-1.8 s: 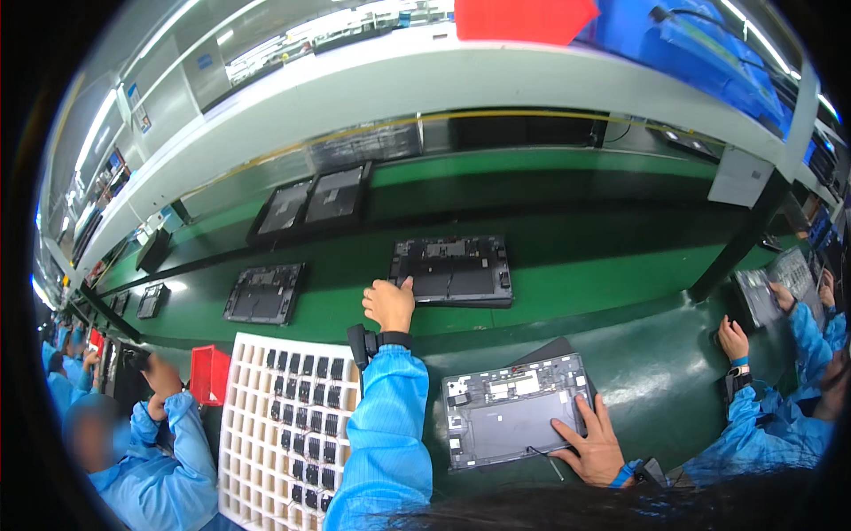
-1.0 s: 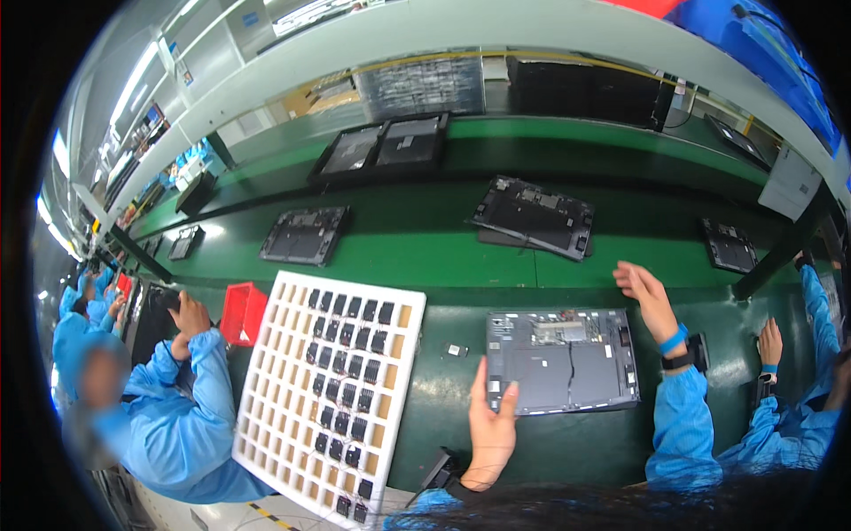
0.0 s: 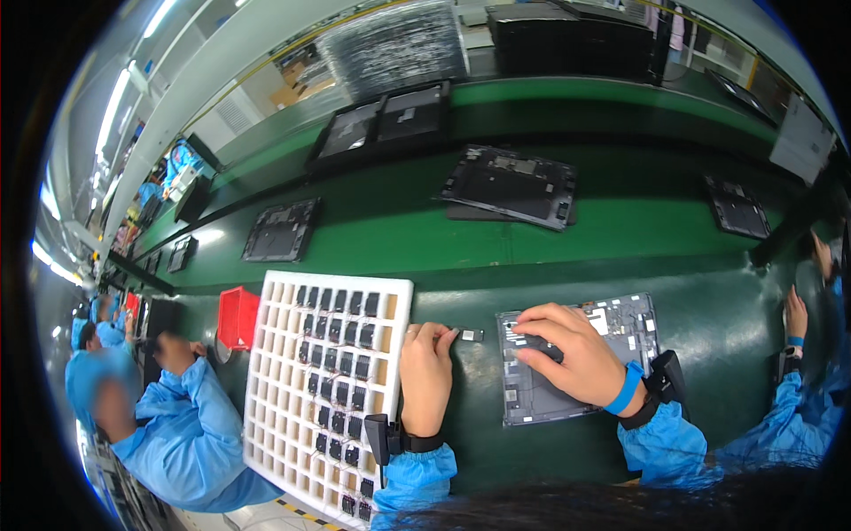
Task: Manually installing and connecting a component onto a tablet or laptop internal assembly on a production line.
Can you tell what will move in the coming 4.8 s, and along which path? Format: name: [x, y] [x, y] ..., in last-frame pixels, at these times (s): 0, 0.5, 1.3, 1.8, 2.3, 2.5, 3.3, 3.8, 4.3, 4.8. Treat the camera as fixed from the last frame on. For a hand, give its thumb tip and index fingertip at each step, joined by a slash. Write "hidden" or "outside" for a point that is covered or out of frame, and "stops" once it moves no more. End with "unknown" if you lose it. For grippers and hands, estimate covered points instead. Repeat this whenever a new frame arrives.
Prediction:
shielded tablet circuit board: [590, 321] hidden hidden hidden hidden hidden [594, 324] [609, 332] [612, 338] [614, 338]
small wired speaker module: [471, 335] [520, 329] [568, 320] [578, 328] [591, 337] hidden hidden hidden hidden hidden
left hand: [454, 336]/[448, 337] [526, 334]/[526, 296] [569, 332]/[577, 301] [578, 343]/[538, 249] [595, 341]/[591, 313] [593, 335]/[600, 332] [545, 335]/[546, 338] [548, 346]/[549, 347] [564, 363]/[563, 362] [567, 362]/[567, 362]
right hand: [524, 360]/[519, 332] [540, 351]/[531, 348] [571, 343]/[558, 337] [604, 326]/[592, 308] [602, 330]/[602, 320] [598, 331]/[602, 317] [606, 336]/[612, 310] [603, 337]/[615, 330] [608, 346]/[622, 334] [611, 346]/[625, 334]

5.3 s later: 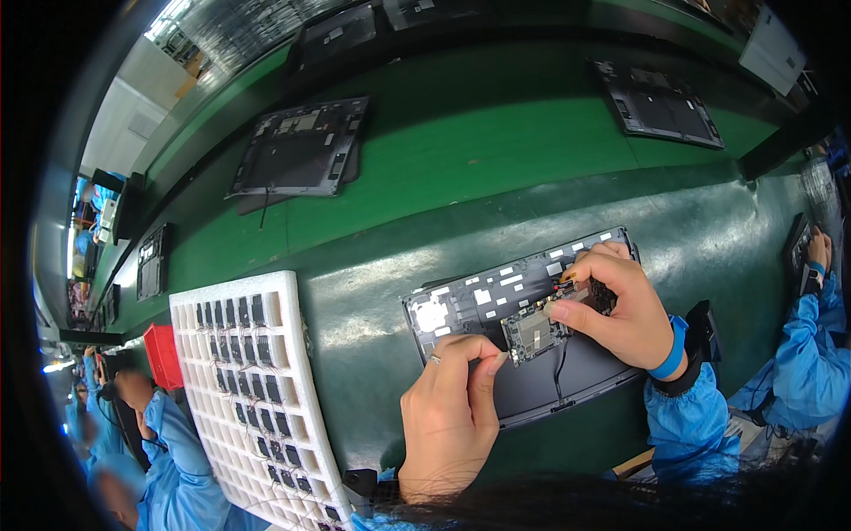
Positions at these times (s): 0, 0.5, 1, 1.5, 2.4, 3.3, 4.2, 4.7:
shielded tablet circuit board: [551, 323] [554, 323] [560, 320] [568, 310] [563, 300] [540, 283] [546, 282] [550, 279]
small wired speaker module: hidden hidden hidden hidden [483, 343] [483, 316] hidden hidden
left hand: [489, 357]/[485, 352] [488, 357]/[487, 353] [498, 356]/[495, 350] [512, 350]/[512, 338] [511, 332]/[507, 325] [497, 311]/[485, 280] [499, 311]/[498, 284] [503, 302]/[498, 269]
right hand: [551, 316]/[572, 293] [555, 316]/[574, 295] [560, 313]/[581, 292] [567, 309]/[586, 283] [562, 309]/[582, 279] [582, 285]/[571, 228] [592, 278]/[586, 229] [597, 273]/[588, 231]

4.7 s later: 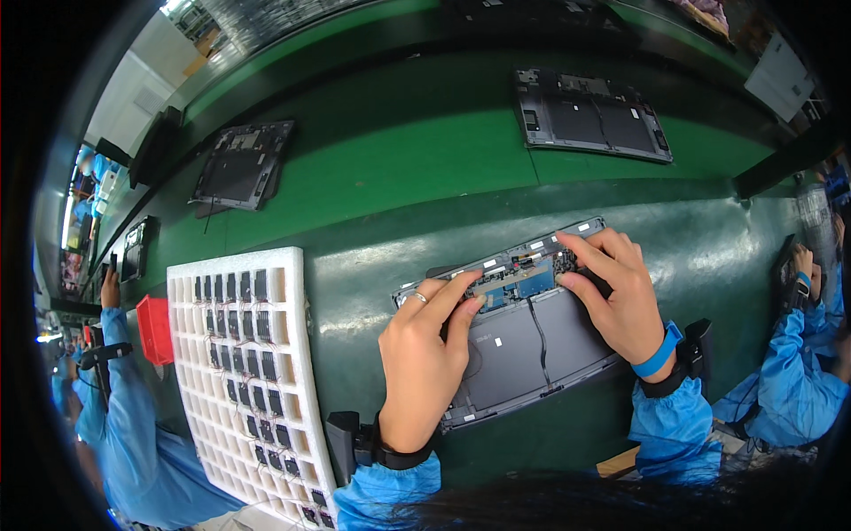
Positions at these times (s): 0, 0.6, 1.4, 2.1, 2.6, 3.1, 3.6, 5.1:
gray tablet back housing: [512, 325] [512, 325] [512, 325] [512, 325] [512, 325] [544, 324] [502, 228] [407, 96]
gray tablet back housing: [590, 115] [590, 115] [590, 115] [590, 115] [590, 115] [548, 107] [542, 89] [546, 315]
shielded tablet circuit board: [519, 281] [533, 278] [537, 265] [545, 258] [552, 260] [398, 63] stops
left hand: [473, 299]/[470, 268] [481, 306]/[492, 270] [532, 344]/[543, 294] [551, 357]/[555, 317] [564, 371]/[563, 329] [602, 389]/[577, 300] [538, 298]/[543, 238] [260, 271]/[266, 268]
right hand: [567, 279]/[561, 238] [572, 282]/[562, 242] [584, 306]/[595, 287] [595, 328]/[597, 293] [605, 311]/[615, 288] [591, 141]/[625, 140] [590, 100]/[595, 103] [650, 242]/[649, 219]

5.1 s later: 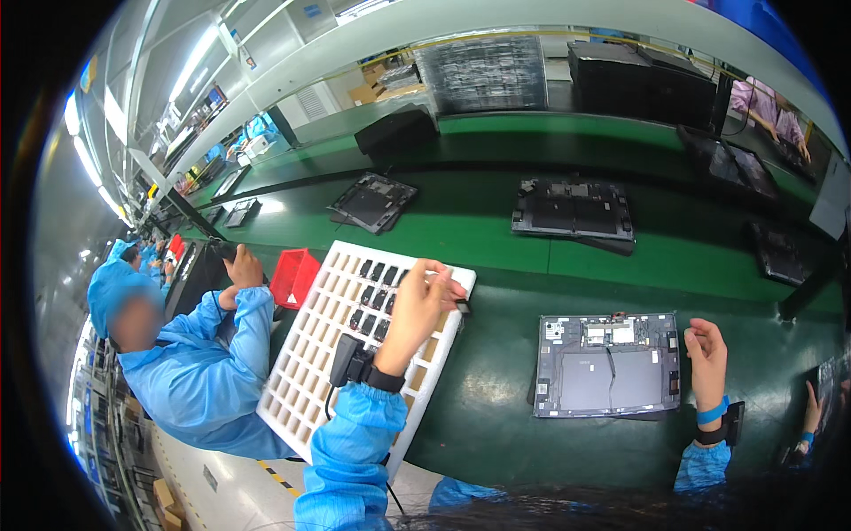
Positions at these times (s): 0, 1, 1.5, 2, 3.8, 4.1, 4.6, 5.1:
shielded tablet circuit board: [613, 332] [613, 332] [613, 332] [613, 338] [633, 369] [634, 366] [633, 365] [641, 362]
small wired speaker module: [461, 305] [600, 379] [568, 375] [558, 371] [566, 390] [568, 388] [567, 388] [581, 383]
left hand: [450, 271]/[450, 272] [606, 382]/[606, 373] [601, 369]/[602, 368] [591, 357]/[591, 361] [598, 380]/[592, 382] [599, 379]/[595, 379] [597, 377]/[593, 378] [604, 372]/[601, 365]
right hand: [686, 336]/[690, 321] [612, 382]/[610, 373] [629, 357]/[624, 346] [630, 329]/[631, 324] [645, 361]/[642, 341] [646, 357]/[644, 338] [645, 357]/[644, 336] [653, 357]/[655, 330]

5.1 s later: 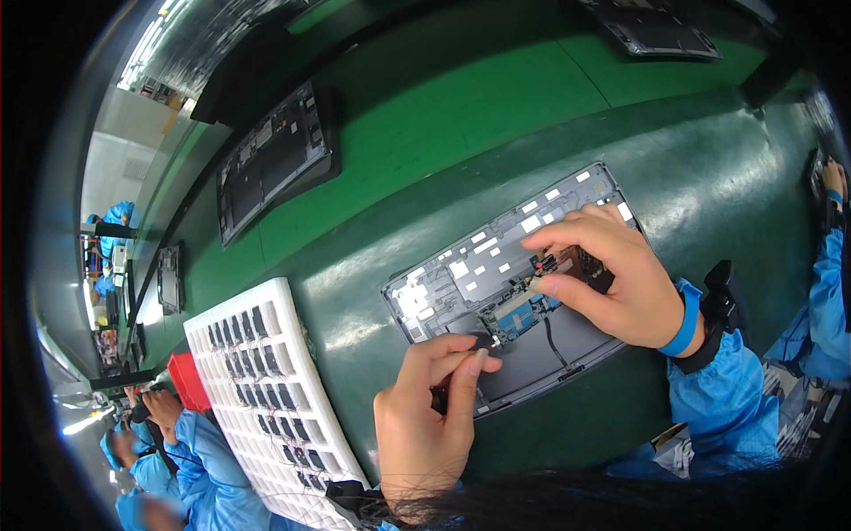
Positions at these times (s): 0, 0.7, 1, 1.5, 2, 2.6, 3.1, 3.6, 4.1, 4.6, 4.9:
shielded tablet circuit board: [531, 301] [550, 295] [543, 298] [531, 306] [527, 309] [524, 306] [527, 290] [522, 297] [516, 299] stops
small wired speaker module: [440, 397] [458, 400] [451, 401] [441, 403] [439, 402] [440, 388] [432, 385] [446, 383] [439, 389] stops
left hand: [471, 357]/[462, 346] [502, 363]/[476, 349] [497, 365]/[471, 351] [480, 368]/[463, 353] [478, 369]/[458, 351] [474, 353]/[477, 340] [463, 348]/[453, 326] [464, 355]/[449, 335] [455, 353]/[444, 336] [457, 353]/[446, 336] [466, 358]/[449, 336]
right hand: [548, 288]/[530, 245] [566, 278]/[543, 210] [560, 280]/[537, 210] [549, 290]/[524, 223] [543, 294]/[521, 227] [544, 291]/[524, 259] [546, 276]/[530, 240] [539, 281]/[525, 243] stops

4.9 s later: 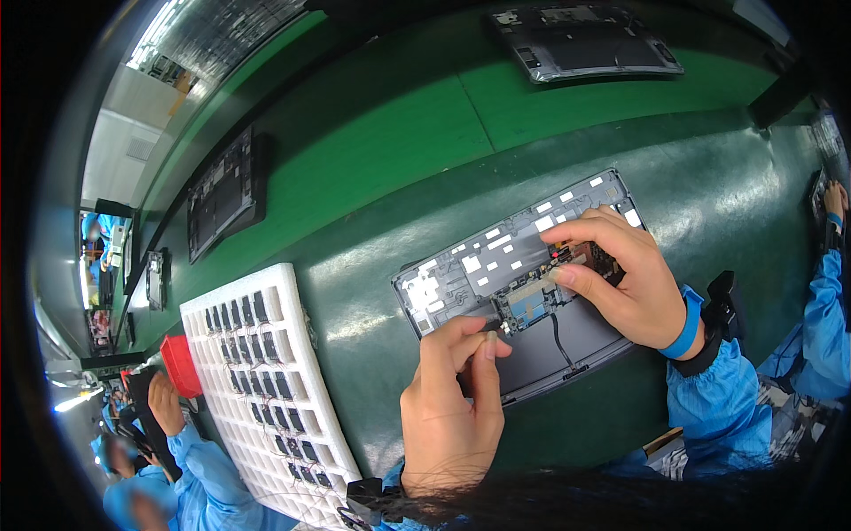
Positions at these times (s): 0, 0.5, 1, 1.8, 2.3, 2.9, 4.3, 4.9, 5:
shielded tablet circuit board: [542, 294] [539, 297] [536, 304] [535, 313] [536, 314] [536, 313] [533, 313] [542, 297] [548, 287]
left hand: [489, 348]/[474, 324] [485, 357]/[476, 328] [485, 363]/[478, 332] [481, 366]/[469, 342] [481, 360]/[467, 341] [485, 359]/[468, 344] [488, 349]/[488, 346] [523, 322]/[502, 306] [519, 315]/[506, 306]

